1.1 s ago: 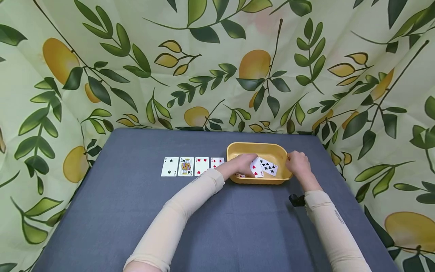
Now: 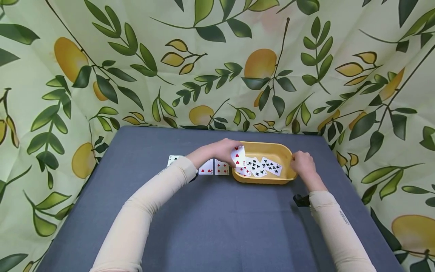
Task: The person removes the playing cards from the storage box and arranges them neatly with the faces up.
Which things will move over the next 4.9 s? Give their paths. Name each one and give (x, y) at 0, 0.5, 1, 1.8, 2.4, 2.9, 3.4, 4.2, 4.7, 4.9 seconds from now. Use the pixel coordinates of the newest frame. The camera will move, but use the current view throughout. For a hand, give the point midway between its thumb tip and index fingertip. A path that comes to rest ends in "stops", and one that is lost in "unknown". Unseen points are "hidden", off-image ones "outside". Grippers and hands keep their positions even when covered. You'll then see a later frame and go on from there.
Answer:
three of hearts card: (237, 156) (208, 153) (181, 157) (157, 164) stops
left hand: (242, 157) (212, 153) (185, 157) (161, 165) (160, 165) (161, 164) (165, 156) (188, 147) (214, 146) (225, 148)

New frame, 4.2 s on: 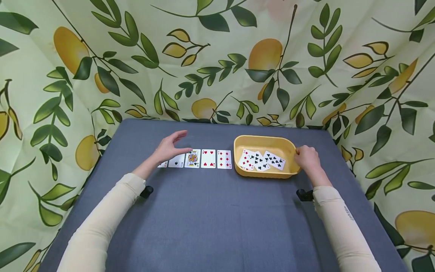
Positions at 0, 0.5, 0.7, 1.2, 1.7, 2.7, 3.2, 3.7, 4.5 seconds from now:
seven of clubs card: (259, 162) (259, 162) (259, 162) (259, 162) (259, 162) (261, 161) (263, 158) (257, 153) (226, 167)
left hand: (190, 141) (216, 140) (227, 142) (252, 149) (264, 155) (263, 166) (265, 160) (261, 153) (230, 167)

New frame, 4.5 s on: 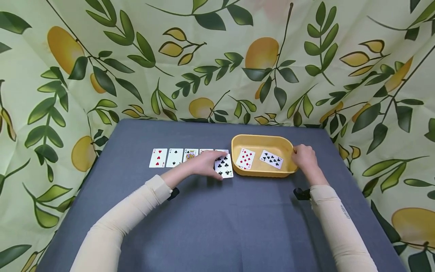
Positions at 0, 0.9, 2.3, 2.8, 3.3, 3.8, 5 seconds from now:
seven of clubs card: (224, 166) (221, 186) stops
left hand: (227, 166) (225, 187) (227, 184) (228, 176) (234, 161) (242, 151) (254, 159)

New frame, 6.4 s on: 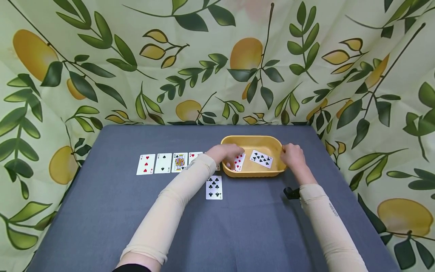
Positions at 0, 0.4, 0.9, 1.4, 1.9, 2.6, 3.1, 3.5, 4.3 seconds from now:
nine of diamonds card: (237, 161) (238, 161) (238, 161) (238, 160) (239, 158) (238, 156) (215, 150) (199, 162) (194, 185)
left hand: (240, 163) (241, 164) (241, 165) (240, 164) (240, 162) (239, 159) (219, 151) (202, 163) (198, 187)

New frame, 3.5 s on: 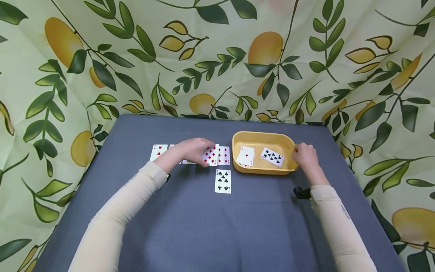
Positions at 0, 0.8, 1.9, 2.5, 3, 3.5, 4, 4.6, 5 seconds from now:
nine of diamonds card: (211, 155) (205, 178) (205, 180) stops
left hand: (213, 157) (207, 180) (212, 175) (220, 161) (232, 152) (244, 145) (254, 149) (253, 159) (253, 161)

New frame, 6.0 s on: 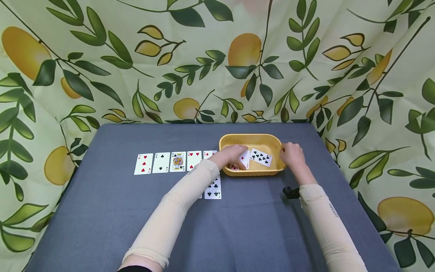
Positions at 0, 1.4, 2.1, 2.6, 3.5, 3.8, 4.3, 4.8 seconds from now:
ace of diamonds card: (244, 158) (214, 149) (178, 172) (173, 183) (173, 190) stops
left hand: (249, 160) (221, 149) (184, 172) (179, 184) (179, 192) (179, 192) (179, 191) (189, 176)

